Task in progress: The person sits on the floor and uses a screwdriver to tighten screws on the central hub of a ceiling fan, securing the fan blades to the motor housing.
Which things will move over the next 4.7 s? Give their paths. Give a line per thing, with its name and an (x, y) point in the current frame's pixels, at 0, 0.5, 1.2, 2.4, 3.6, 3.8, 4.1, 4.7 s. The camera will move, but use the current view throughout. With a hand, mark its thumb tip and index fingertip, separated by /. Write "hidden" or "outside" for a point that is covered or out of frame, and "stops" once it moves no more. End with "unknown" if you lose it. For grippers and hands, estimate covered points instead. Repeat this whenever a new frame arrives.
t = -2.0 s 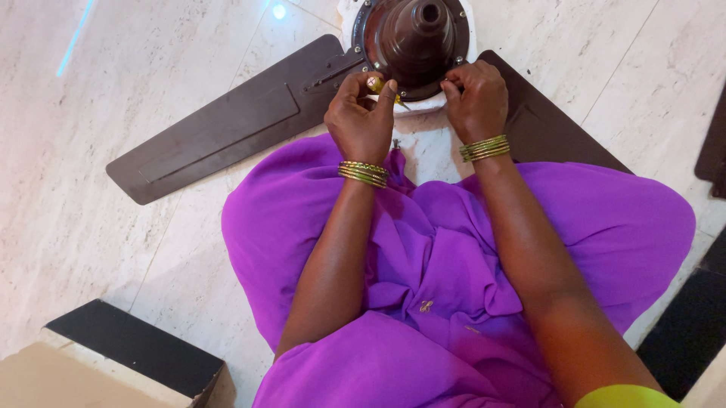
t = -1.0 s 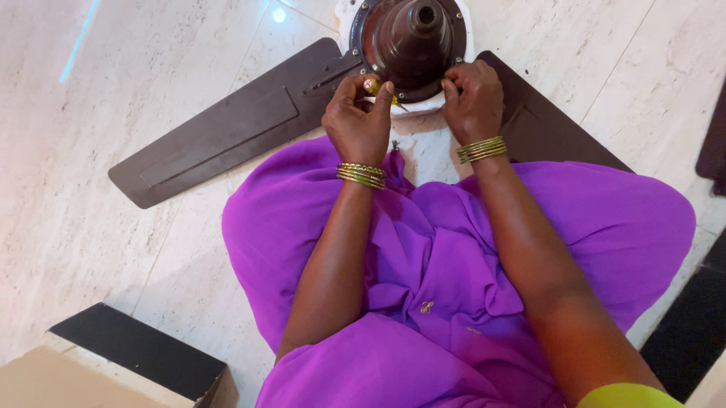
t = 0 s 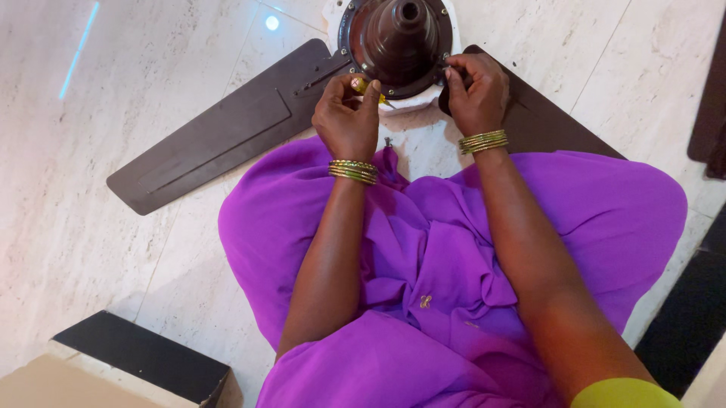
right hand: (450, 71)/(453, 64) (530, 55)/(535, 54) (526, 56)/(532, 55) (526, 54)/(532, 52) (435, 75)/(437, 69) (438, 77)/(436, 69) (437, 78)/(438, 72) (441, 71)/(442, 73)

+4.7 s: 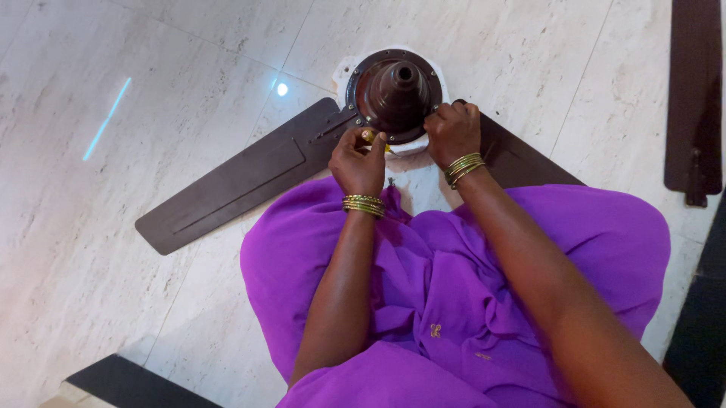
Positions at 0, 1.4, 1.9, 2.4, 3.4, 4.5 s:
yellow-handled screwdriver: (377, 142) (454, 92) (473, 84) (454, 88) (448, 91) (449, 91)
left hand: (382, 134)/(372, 135) (426, 118)/(408, 103) (402, 119)/(364, 75) (403, 123)/(372, 82) (414, 144)/(408, 133) (413, 144)/(409, 137)
right hand: (427, 125)/(428, 126) (448, 98)/(455, 74) (469, 79)/(484, 54) (450, 86)/(456, 58) (449, 92)/(445, 69) (444, 89)/(439, 66)

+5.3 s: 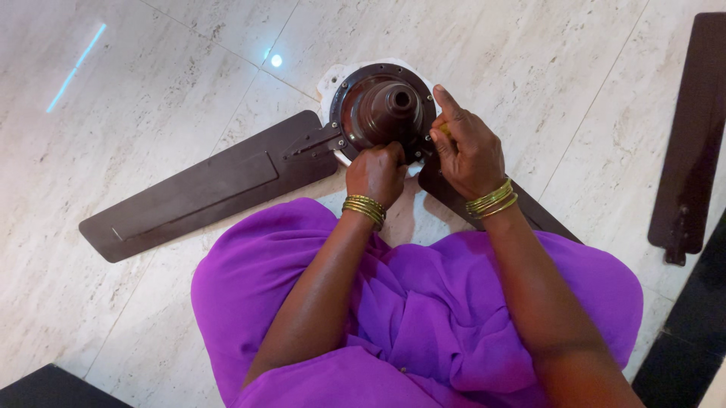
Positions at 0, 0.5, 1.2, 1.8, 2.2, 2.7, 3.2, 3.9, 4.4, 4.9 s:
right hand: (432, 129)/(439, 85) (438, 126)/(441, 89) (451, 121)/(457, 83) (456, 117)/(459, 78) (453, 115)/(454, 87) (450, 121)/(446, 90) (443, 120)/(444, 90) (448, 120)/(449, 90) (441, 120)/(450, 99) (455, 118)/(450, 87)

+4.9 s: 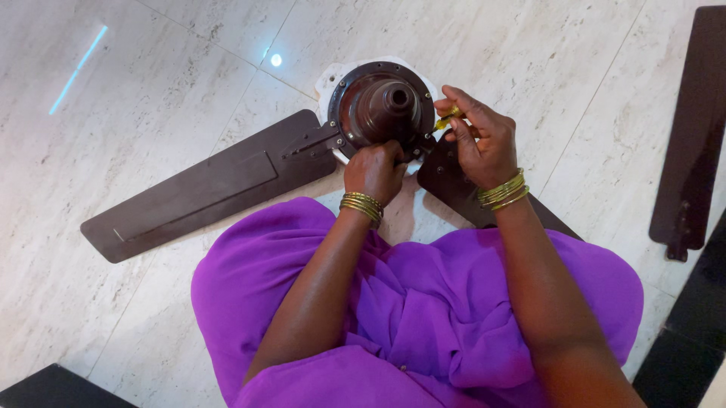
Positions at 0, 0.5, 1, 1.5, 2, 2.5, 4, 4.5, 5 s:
right hand: (452, 115)/(447, 83) (453, 116)/(448, 90) (443, 120)/(441, 97) (439, 118)/(443, 88) (441, 112)/(450, 94) (446, 112)/(450, 86) (458, 107)/(461, 76) (461, 105)/(461, 80) (450, 108)/(459, 89)

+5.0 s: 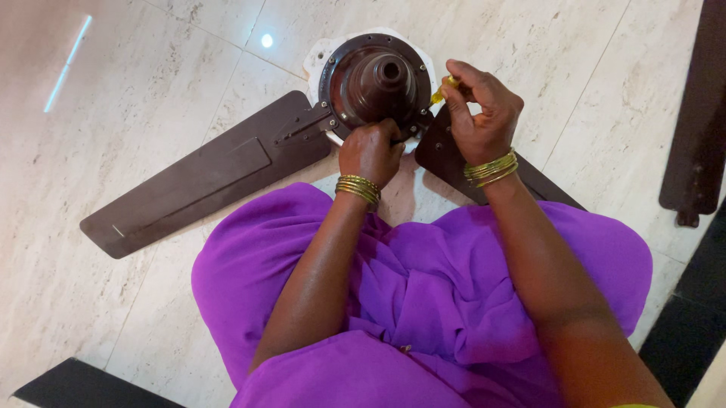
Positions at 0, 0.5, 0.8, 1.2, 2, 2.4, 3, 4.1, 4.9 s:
right hand: (443, 83)/(451, 62) (447, 84)/(444, 62) (442, 85)/(444, 61) (445, 86)/(448, 58) (439, 90)/(432, 67) (441, 90)/(437, 70) (431, 94)/(429, 69) (440, 97)/(434, 69) (446, 90)/(440, 65)

